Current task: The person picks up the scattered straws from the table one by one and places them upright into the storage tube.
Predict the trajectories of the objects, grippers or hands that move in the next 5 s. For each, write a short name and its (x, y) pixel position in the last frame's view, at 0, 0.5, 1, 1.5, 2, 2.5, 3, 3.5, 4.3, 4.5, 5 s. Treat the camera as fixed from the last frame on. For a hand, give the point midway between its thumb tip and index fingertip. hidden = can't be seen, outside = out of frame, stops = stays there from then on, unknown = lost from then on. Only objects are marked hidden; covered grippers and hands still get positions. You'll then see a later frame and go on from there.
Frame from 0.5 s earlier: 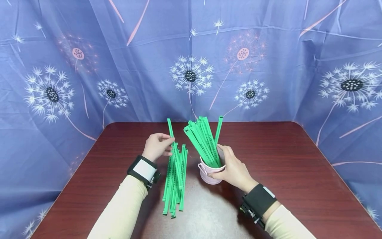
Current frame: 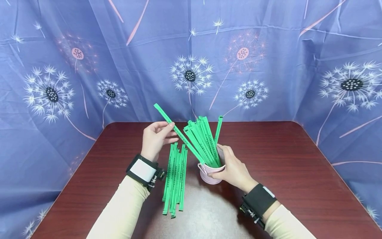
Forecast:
green wrapped straw: (179, 133) (189, 140) (199, 148) hidden hidden hidden hidden hidden hidden hidden hidden
green wrapped straw: (169, 182) (169, 182) (169, 182) (169, 182) (169, 182) (168, 180) (173, 167) (182, 144) (185, 138) (191, 142) (199, 151)
left hand: (175, 124) (188, 136) (200, 148) (195, 156) (175, 165) (173, 167) (176, 152) (177, 133) (183, 133) (190, 139) (199, 150)

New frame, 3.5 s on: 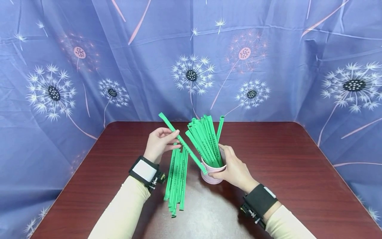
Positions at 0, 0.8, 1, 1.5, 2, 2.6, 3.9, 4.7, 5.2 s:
green wrapped straw: (183, 143) (187, 138) (192, 142) (200, 151) (200, 152) (200, 152) (200, 152) hidden hidden
green wrapped straw: hidden hidden hidden hidden hidden (170, 170) (173, 142) (176, 129) (173, 127)
green wrapped straw: hidden hidden hidden hidden hidden (173, 172) (174, 143) (177, 127) (172, 128)
left hand: (178, 133) (184, 132) (192, 139) (200, 150) (198, 155) (173, 167) (176, 142) (181, 132) (179, 131)

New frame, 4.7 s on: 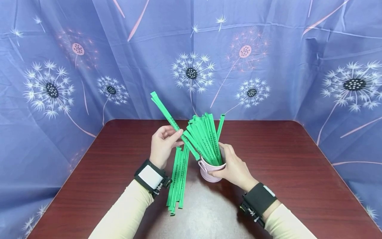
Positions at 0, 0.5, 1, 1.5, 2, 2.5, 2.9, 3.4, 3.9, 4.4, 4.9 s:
green wrapped straw: (176, 127) (173, 126) (180, 130) (189, 139) (194, 144) (197, 147) (197, 147) (197, 147) (197, 147) (197, 147) hidden
green wrapped straw: (177, 125) (172, 126) (183, 134) (192, 144) (198, 152) (188, 144) (179, 144) (177, 137) (182, 137) (183, 138) (196, 149)
left hand: (181, 131) (179, 129) (189, 138) (197, 147) (204, 155) (195, 147) (183, 142) (181, 135) (185, 137) (187, 140) (203, 155)

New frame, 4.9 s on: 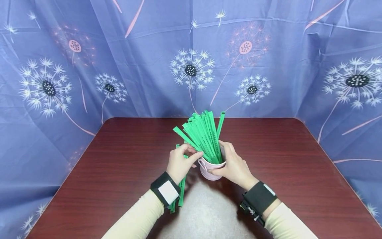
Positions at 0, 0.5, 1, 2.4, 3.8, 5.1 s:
green wrapped straw: (196, 147) (197, 150) (201, 155) stops
green wrapped straw: (173, 175) (173, 175) (173, 175) (175, 131) (191, 141) hidden
left hand: (202, 154) (203, 158) (179, 163) (177, 133) (199, 150) (181, 167)

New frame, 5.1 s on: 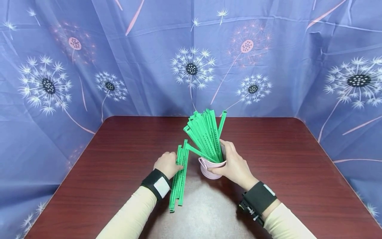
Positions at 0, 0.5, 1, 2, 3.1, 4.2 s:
green wrapped straw: (175, 177) (177, 177) (175, 165) (186, 127) (200, 142) hidden
left hand: (182, 166) (181, 169) (178, 158) (190, 130) (202, 152) (181, 166)

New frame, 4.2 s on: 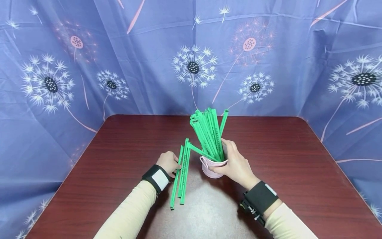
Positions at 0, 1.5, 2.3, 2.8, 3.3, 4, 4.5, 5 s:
green wrapped straw: (177, 177) (178, 128) (194, 135) (202, 141) hidden hidden hidden hidden
green wrapped straw: (183, 168) (183, 168) (183, 168) hidden hidden (184, 168) (183, 167) (180, 153)
left hand: (182, 165) (177, 122) (196, 136) (204, 147) (203, 151) (186, 167) (186, 168) (182, 149)

